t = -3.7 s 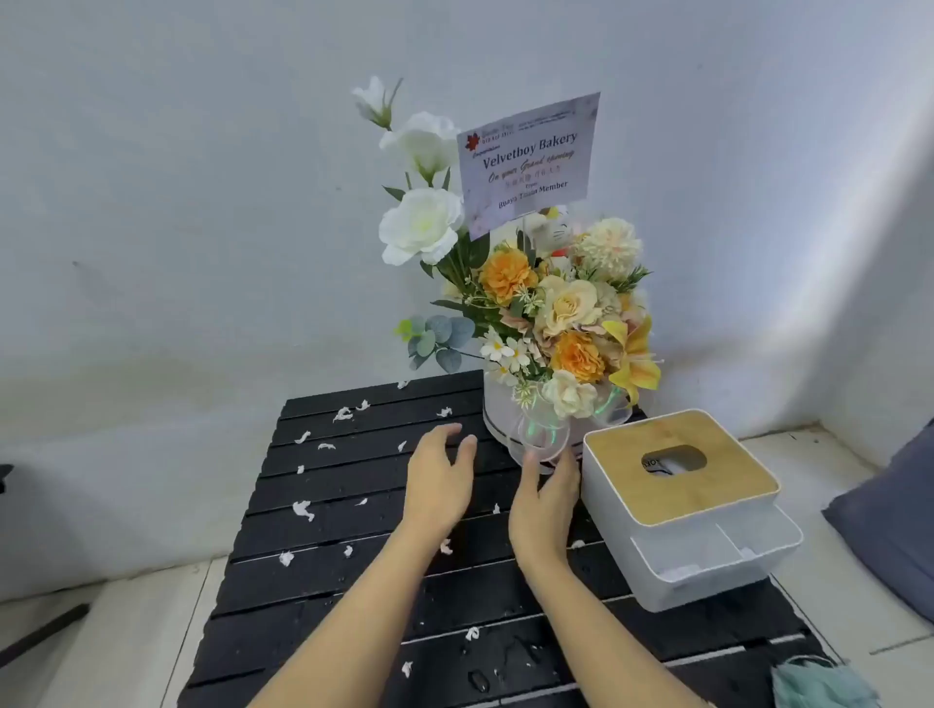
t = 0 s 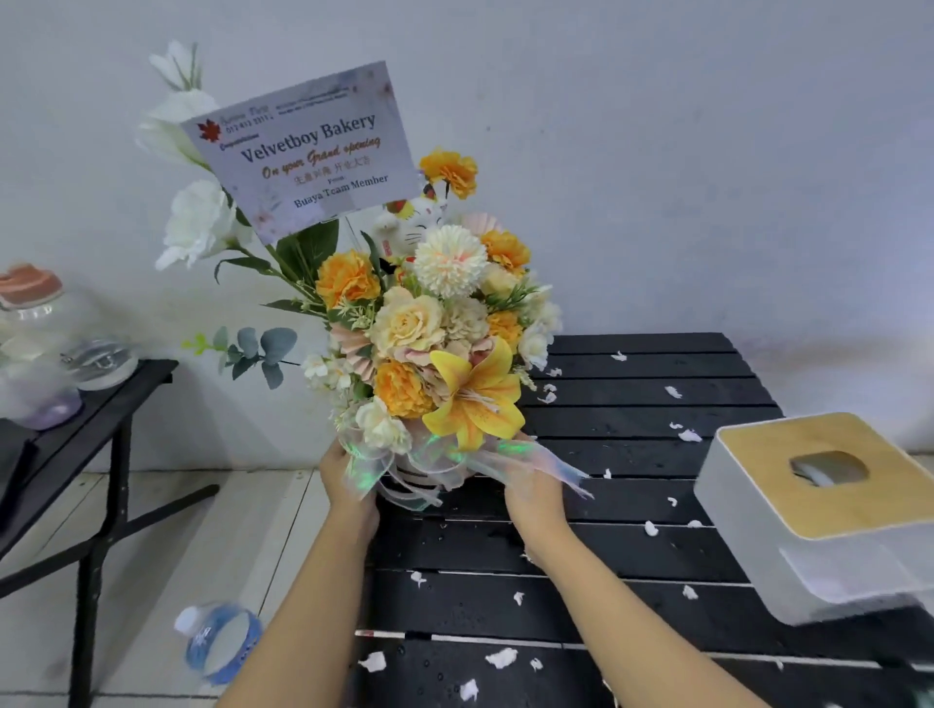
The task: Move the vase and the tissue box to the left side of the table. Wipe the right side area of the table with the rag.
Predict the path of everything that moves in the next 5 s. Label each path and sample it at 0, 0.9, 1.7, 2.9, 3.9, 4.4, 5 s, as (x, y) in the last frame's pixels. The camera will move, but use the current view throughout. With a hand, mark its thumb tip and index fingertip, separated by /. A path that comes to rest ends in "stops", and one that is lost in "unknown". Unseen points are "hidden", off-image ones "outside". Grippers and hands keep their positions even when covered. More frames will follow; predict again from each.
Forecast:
white tissue box with wooden lid: (825, 511) (793, 498) (578, 471) (371, 520) (342, 514) stops
mint green dotted rag: outside outside outside outside outside outside (863, 624)
left hand: (373, 428)/(381, 423) (803, 524)/(753, 498) (589, 484)/(575, 472) (548, 607)/(499, 544) outside outside outside/(929, 591)
right hand: (502, 458)/(491, 453) outside (733, 516)/(719, 501) outside/(776, 701) outside outside outside/(869, 586)

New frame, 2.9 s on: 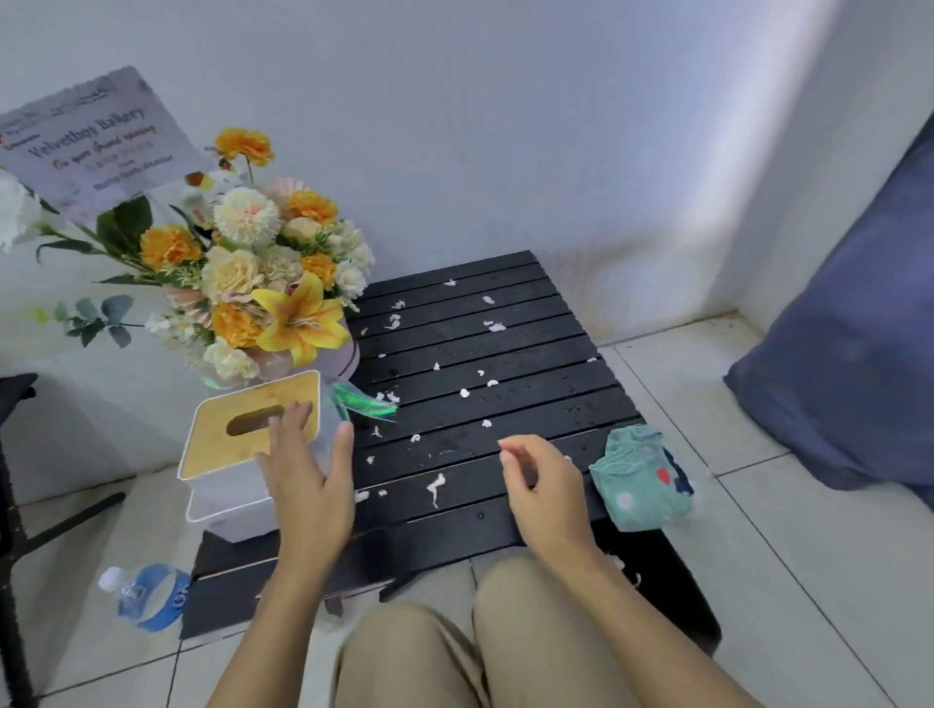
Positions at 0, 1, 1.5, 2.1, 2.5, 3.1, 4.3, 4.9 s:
white tissue box with wooden lid: (260, 453) (232, 468) stops
mint green dotted rag: (639, 477) (642, 461) (606, 463) (571, 389) (497, 321) (493, 259) (497, 243) (486, 279)
left hand: (342, 423)/(313, 402) (642, 481)/(630, 464) (628, 506)/(613, 482) (589, 371)/(560, 358) (500, 318)/(500, 308) (480, 268)/(488, 264) (485, 253)/(500, 249) (471, 285)/(485, 277)
right hand: (506, 456)/(496, 445) (652, 454)/(637, 446) (601, 457)/(592, 433) (609, 363)/(549, 372) (573, 308)/(562, 314) (557, 300)/(559, 280) (563, 301)/(558, 284) (565, 301)/(559, 288)

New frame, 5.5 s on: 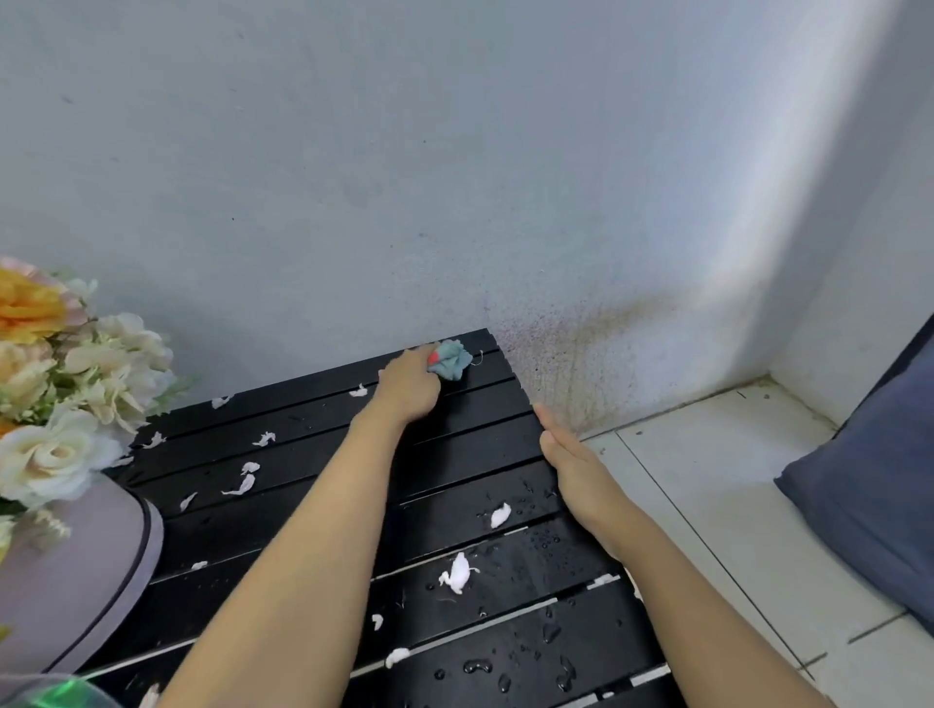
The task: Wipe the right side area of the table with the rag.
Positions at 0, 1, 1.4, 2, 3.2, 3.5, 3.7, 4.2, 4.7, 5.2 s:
mint green dotted rag: (448, 361) (542, 521) (491, 378) (470, 446) (607, 595) (546, 603) (608, 590) (534, 570) (536, 578) (563, 620)
left hand: (421, 377)/(448, 358) (510, 548)/(559, 486) (467, 397)/(486, 376) (440, 474)/(474, 433) (566, 612)/(630, 549) (508, 590)/(544, 557) (567, 640)/(593, 607) (491, 559)/(526, 537) (497, 581)/(548, 538) (527, 590)/(540, 582)
right hand: (544, 433)/(535, 404) (547, 430)/(531, 404) (580, 502)/(542, 510) (630, 562)/(589, 600) (631, 572)/(593, 611) (627, 570)/(611, 619) (631, 573)/(598, 618) (627, 570)/(607, 620) (618, 566)/(662, 634) (620, 575)/(663, 635)

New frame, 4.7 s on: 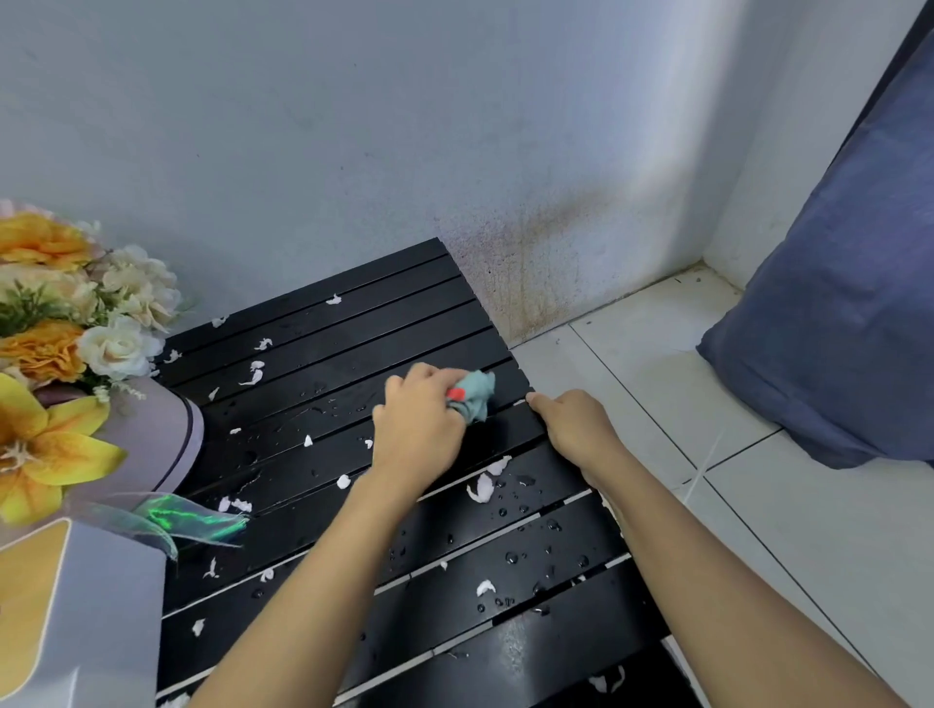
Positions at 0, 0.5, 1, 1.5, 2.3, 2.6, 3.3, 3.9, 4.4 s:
mint green dotted rag: (470, 396) (490, 418) (499, 421) (511, 470) (519, 517) (515, 508) (527, 573) (581, 610) (388, 507)
left hand: (443, 398)/(478, 372) (463, 401)/(476, 401) (475, 413)/(492, 399) (501, 493)/(507, 436) (481, 544)/(529, 492) (489, 556)/(515, 491) (497, 642)/(530, 558) (553, 667)/(583, 569) (381, 497)/(400, 480)
right hand: (533, 391)/(558, 423) (531, 393)/(556, 421) (534, 392)/(554, 421) (598, 534)/(593, 577) (609, 510)/(582, 520) (612, 552)/(586, 541) (618, 553)/(587, 542) (621, 555)/(588, 542) (535, 445)/(534, 412)

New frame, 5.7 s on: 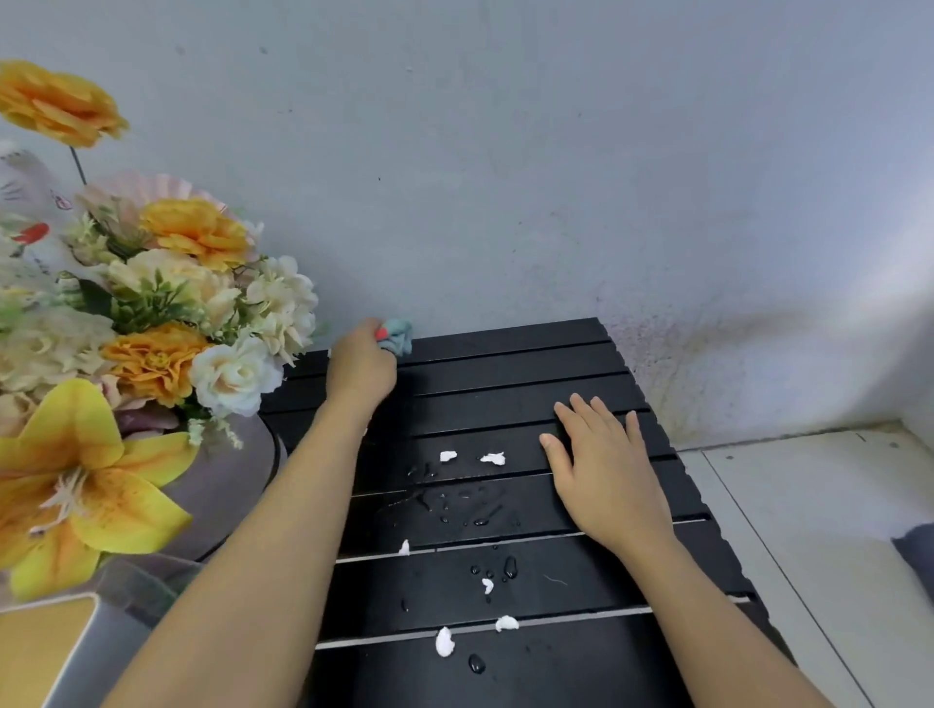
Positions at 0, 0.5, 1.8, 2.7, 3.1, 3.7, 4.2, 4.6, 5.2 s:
mint green dotted rag: (394, 337) (427, 341) (471, 405) (473, 388) (506, 564) outside (461, 598) (369, 640) outside
left hand: (373, 355)/(393, 354) (405, 351)/(431, 334) (443, 420)/(478, 392) (452, 407)/(474, 387) (459, 578)/(528, 535) outside/(562, 655) (417, 651)/(461, 545) (349, 670)/(381, 665) outside
right hand: (550, 430)/(559, 396) (552, 429)/(561, 396) (575, 429)/(569, 398) (573, 435)/(566, 399) (573, 453)/(564, 419) (604, 542)/(606, 485) (603, 541)/(603, 484) (646, 609)/(631, 538) outside

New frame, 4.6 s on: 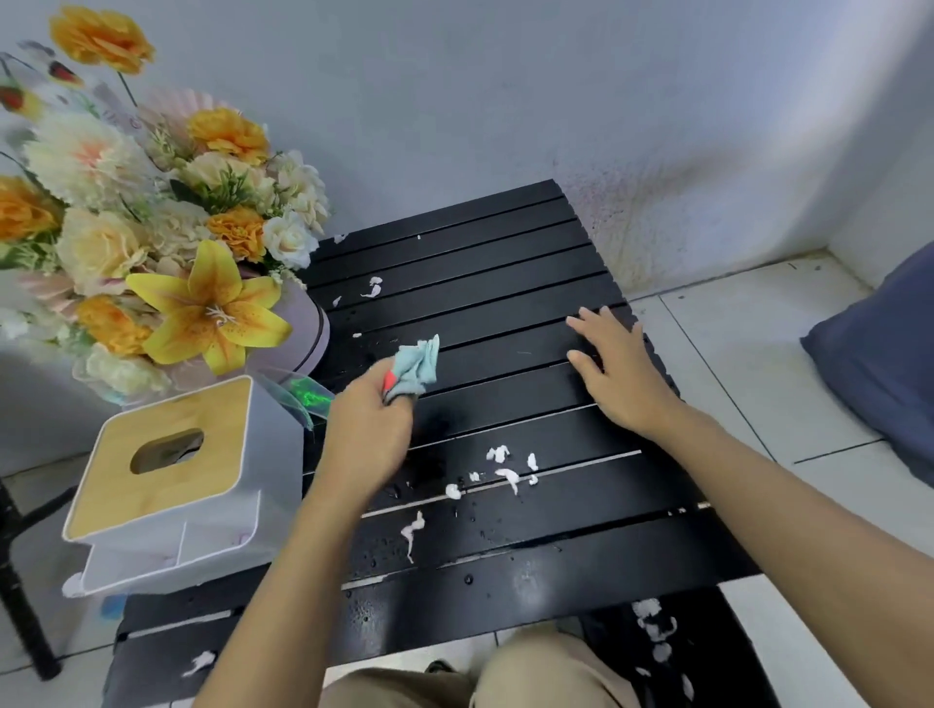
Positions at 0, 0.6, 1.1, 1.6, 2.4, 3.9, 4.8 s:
mint green dotted rag: (413, 369) (425, 470) (594, 489) (634, 490) (661, 499) (651, 556) (591, 343)
left hand: (405, 384)/(422, 380) (397, 503)/(408, 454) (572, 500)/(571, 492) (627, 511)/(607, 497) (619, 518)/(669, 474) (618, 619)/(660, 550) (586, 341)/(582, 342)
right hand: (576, 350)/(569, 317) (633, 442)/(637, 396) (706, 484)/(687, 485) (706, 479)/(683, 487) (708, 480)/(707, 433) (714, 478)/(706, 433) (661, 384)/(662, 351)

